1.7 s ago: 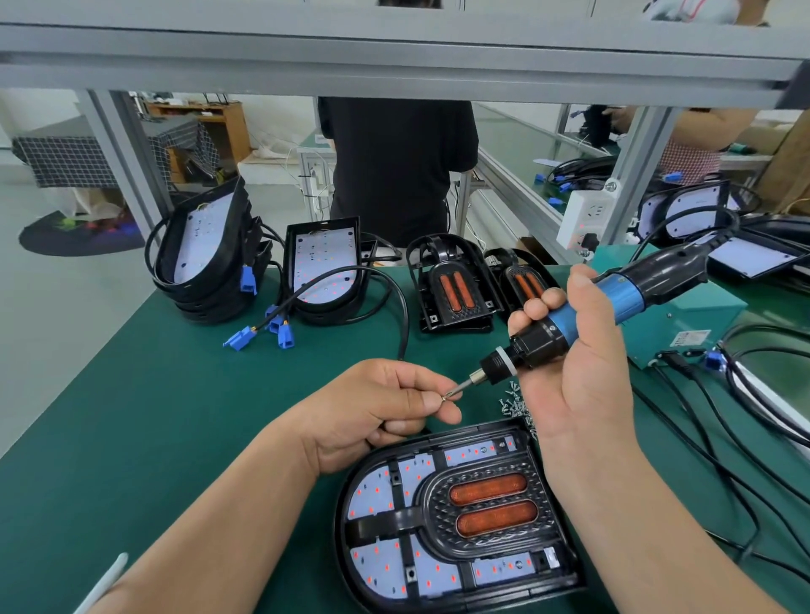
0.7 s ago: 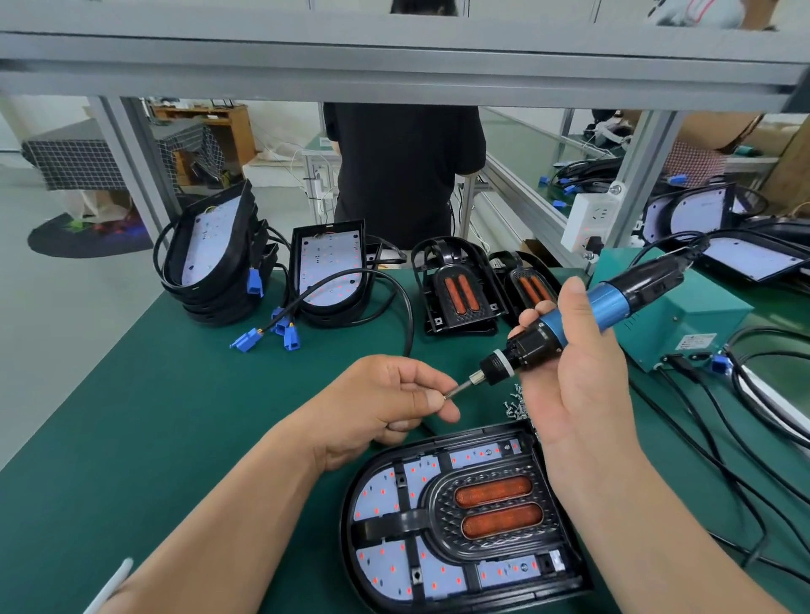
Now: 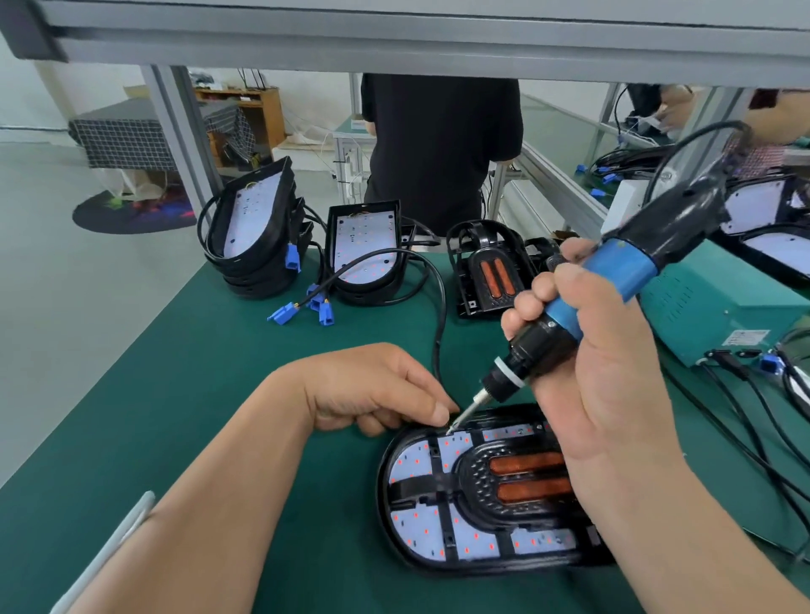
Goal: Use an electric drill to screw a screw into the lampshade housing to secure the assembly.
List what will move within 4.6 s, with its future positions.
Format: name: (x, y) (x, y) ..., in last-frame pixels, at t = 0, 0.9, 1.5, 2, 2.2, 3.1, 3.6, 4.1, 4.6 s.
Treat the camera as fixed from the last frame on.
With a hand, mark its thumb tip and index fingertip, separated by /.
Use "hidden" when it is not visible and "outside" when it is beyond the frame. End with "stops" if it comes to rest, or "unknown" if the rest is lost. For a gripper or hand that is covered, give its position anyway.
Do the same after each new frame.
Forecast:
blue and black electric screwdriver: (601, 285) (538, 297) (561, 309) (631, 302) (643, 302) (644, 303) (634, 301) (643, 300) (578, 304)
assembled black lamp with orange reflectors: (496, 489) (489, 489) (488, 488) (500, 488) (500, 488) (500, 488) (500, 488) (500, 488) (487, 473)
small silver screw: (449, 432) (440, 449) stops
small silver screw: hidden hidden hidden hidden hidden (472, 372) (472, 379) (478, 386) (456, 481)
left hand: (437, 424)/(449, 428) (442, 425)/(449, 428) (447, 426)/(450, 429) (439, 362)/(454, 363) (461, 358)/(465, 374) (465, 378)/(481, 376) (466, 384)/(476, 378) (469, 397)/(474, 406) (472, 417)/(472, 416)
right hand: (550, 275)/(561, 255) (475, 319)/(492, 274) (498, 335)/(494, 262) (611, 259)/(605, 268) (623, 259)/(622, 269) (628, 259)/(624, 269) (629, 255)/(614, 270) (630, 254)/(617, 262) (533, 297)/(528, 270)

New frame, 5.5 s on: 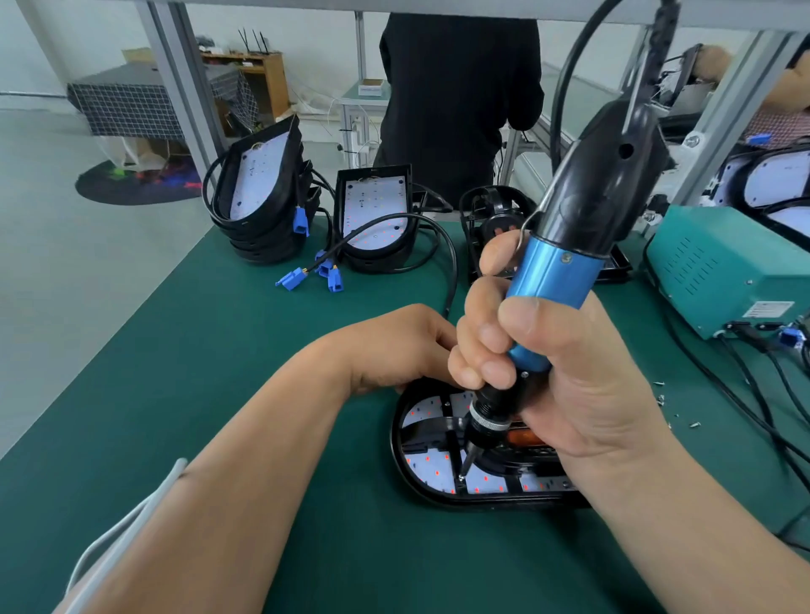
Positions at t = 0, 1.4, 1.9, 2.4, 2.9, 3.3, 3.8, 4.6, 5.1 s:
blue and black electric screwdriver: (551, 285) (666, 273) (672, 273) (666, 274) (654, 269) (651, 277) (675, 279) (657, 275) (658, 259)
small silver screw: hidden hidden (490, 338) (491, 340) (490, 339) (494, 332) (513, 318) (503, 331) (494, 338)
left hand: (468, 385)/(451, 377) (474, 328)/(491, 340) (477, 344)/(493, 341) (477, 352)/(493, 344) (479, 349)/(491, 338) (483, 344)/(490, 334) (488, 350)/(492, 352) (497, 349)/(504, 349) (486, 350)/(483, 354)
right hand: (494, 314)/(481, 271) (642, 231)/(646, 234) (648, 229)/(647, 236) (642, 231)/(646, 236) (645, 223)/(631, 242) (638, 235)/(622, 250) (674, 235)/(659, 249) (638, 236)/(632, 247) (633, 225)/(634, 236)

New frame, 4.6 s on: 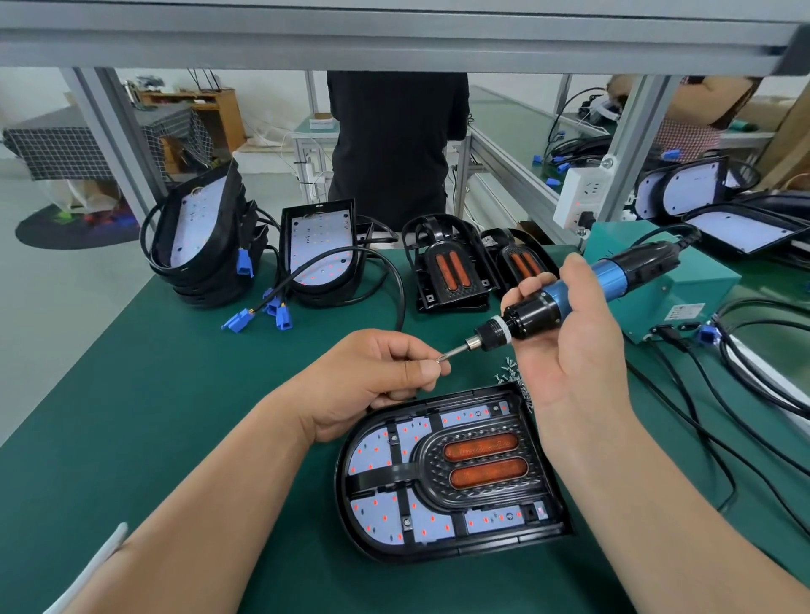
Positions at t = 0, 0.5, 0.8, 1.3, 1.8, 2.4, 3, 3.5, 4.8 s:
blue and black electric screwdriver: (576, 292) (572, 279) (576, 281) (596, 294) (665, 324) (669, 315) (653, 314) (646, 317) (805, 301)
assembled black lamp with orange reflectors: (451, 471) (451, 471) (451, 471) (451, 471) (445, 456) stops
small silver screw: (442, 358) (437, 364) (439, 360) (456, 360) (524, 441) (532, 470) (533, 482) (533, 486) hidden
left hand: (437, 377)/(444, 376) (431, 377)/(429, 381) (434, 376)/(434, 379) (431, 410)/(436, 405) (432, 400)/(434, 401) (434, 392)/(434, 394) (434, 392)/(437, 395) (436, 393)/(436, 398) (443, 389)/(439, 395)
right hand: (555, 259)/(553, 268) (546, 250)/(551, 259) (554, 251)/(553, 262) (579, 258)/(573, 268) (641, 283)/(630, 283) (631, 290)/(623, 270) (601, 314)/(587, 278) (589, 339)/(584, 296) outside/(745, 259)

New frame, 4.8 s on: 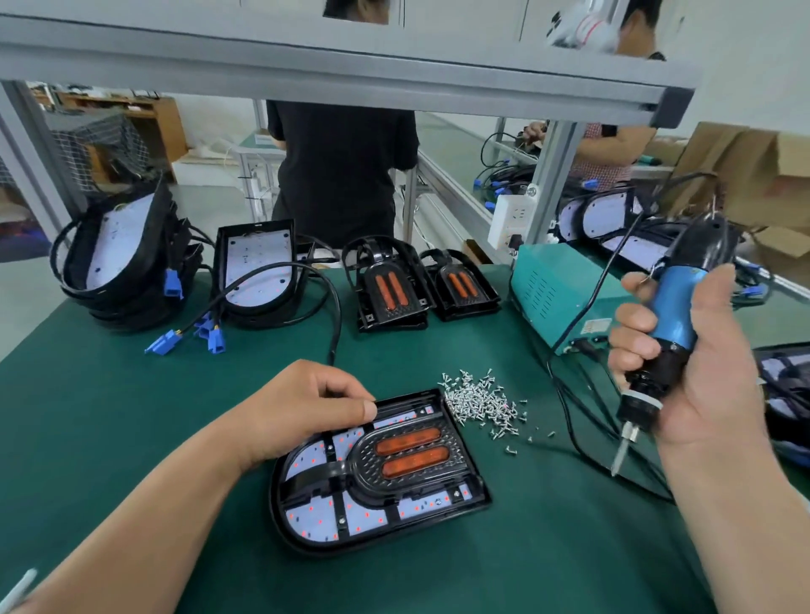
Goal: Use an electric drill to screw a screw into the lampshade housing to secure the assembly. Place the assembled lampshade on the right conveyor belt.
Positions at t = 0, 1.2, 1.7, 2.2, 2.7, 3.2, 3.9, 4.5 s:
blue and black electric screwdriver: (675, 317) (590, 387) (581, 393) (584, 396) stops
left hand: (375, 408)/(374, 414) (378, 409)/(373, 416) (379, 392)/(370, 414) (359, 371)/(364, 390) (276, 313)/(279, 324) (273, 322)/(284, 317) (338, 368)/(353, 375) (381, 420)/(342, 439)
right hand: (721, 263)/(630, 281) (552, 398)/(582, 369) (547, 399)/(578, 352) (490, 383)/(484, 364) (323, 369)/(342, 377) (299, 378)/(343, 384) (285, 285)/(278, 268) (283, 262)/(263, 260)

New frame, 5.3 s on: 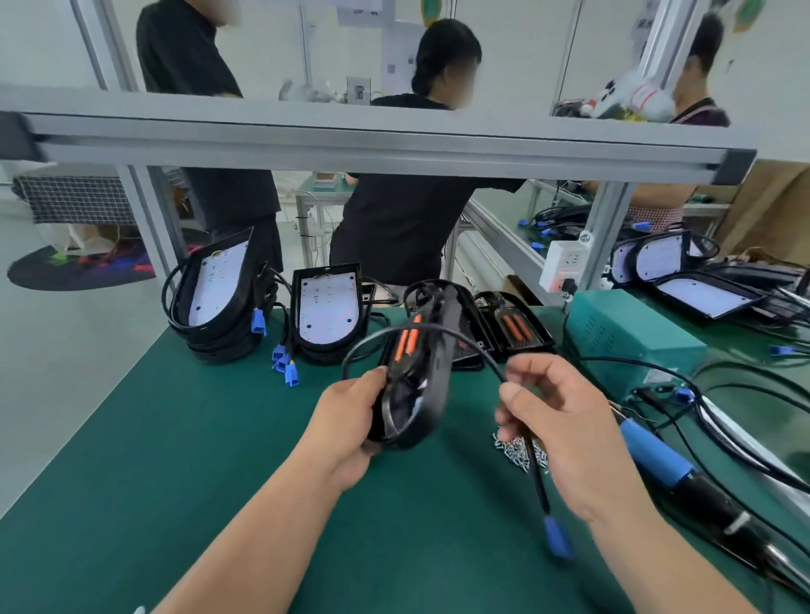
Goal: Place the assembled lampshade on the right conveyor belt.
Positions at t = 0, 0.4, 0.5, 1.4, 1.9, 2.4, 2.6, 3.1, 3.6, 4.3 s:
assembled black lamp with orange reflectors: (415, 367) (438, 368) (455, 372) (551, 350) outside outside outside outside outside outside
left hand: (393, 374)/(403, 389) (412, 368)/(437, 384) (432, 375)/(451, 389) (403, 365)/(426, 406) (421, 383)/(426, 420) (421, 384)/(428, 418) (421, 384)/(428, 419) (420, 383)/(425, 418) (420, 383)/(425, 421) (402, 391)/(416, 397)
right hand: (499, 390)/(506, 373) (462, 396)/(461, 420) (447, 410)/(437, 415) (569, 380)/(549, 359) outside outside outside outside outside (677, 369)/(661, 376)

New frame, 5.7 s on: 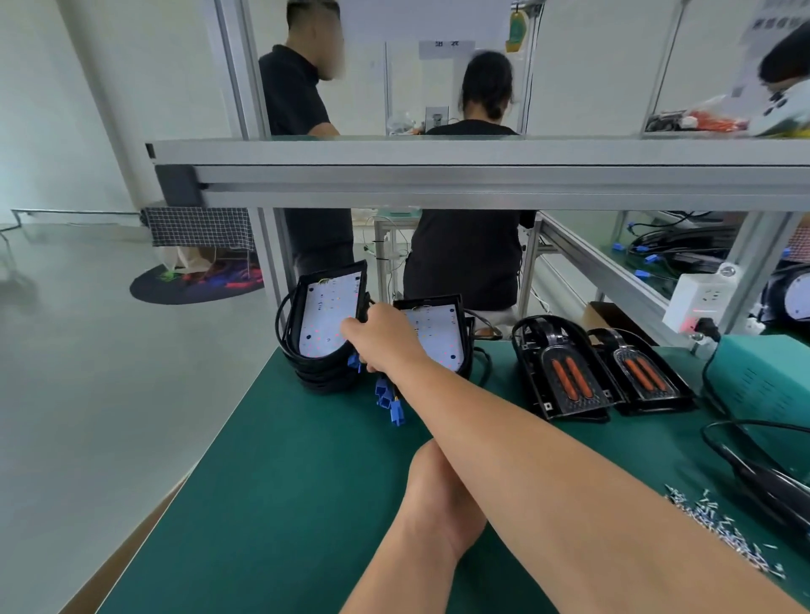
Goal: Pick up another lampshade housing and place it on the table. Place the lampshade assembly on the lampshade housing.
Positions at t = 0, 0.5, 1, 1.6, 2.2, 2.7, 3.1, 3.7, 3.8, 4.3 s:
black lamp housing with white LED board: (329, 314) (344, 297) (442, 299) (613, 456) (594, 567) outside outside stops
black lamp insert with orange reflectors: (564, 367) (564, 367) (564, 367) (564, 367) (564, 367) (564, 367) (566, 369) (581, 381) (594, 389) (619, 581)
right hand: (353, 329)/(370, 332) (373, 328)/(369, 333) (457, 356)/(460, 357) (614, 510)/(619, 516) outside (677, 442)/(673, 464) (610, 379)/(618, 399) (639, 387)/(633, 386) (653, 396)/(645, 387) (634, 490)/(625, 488)

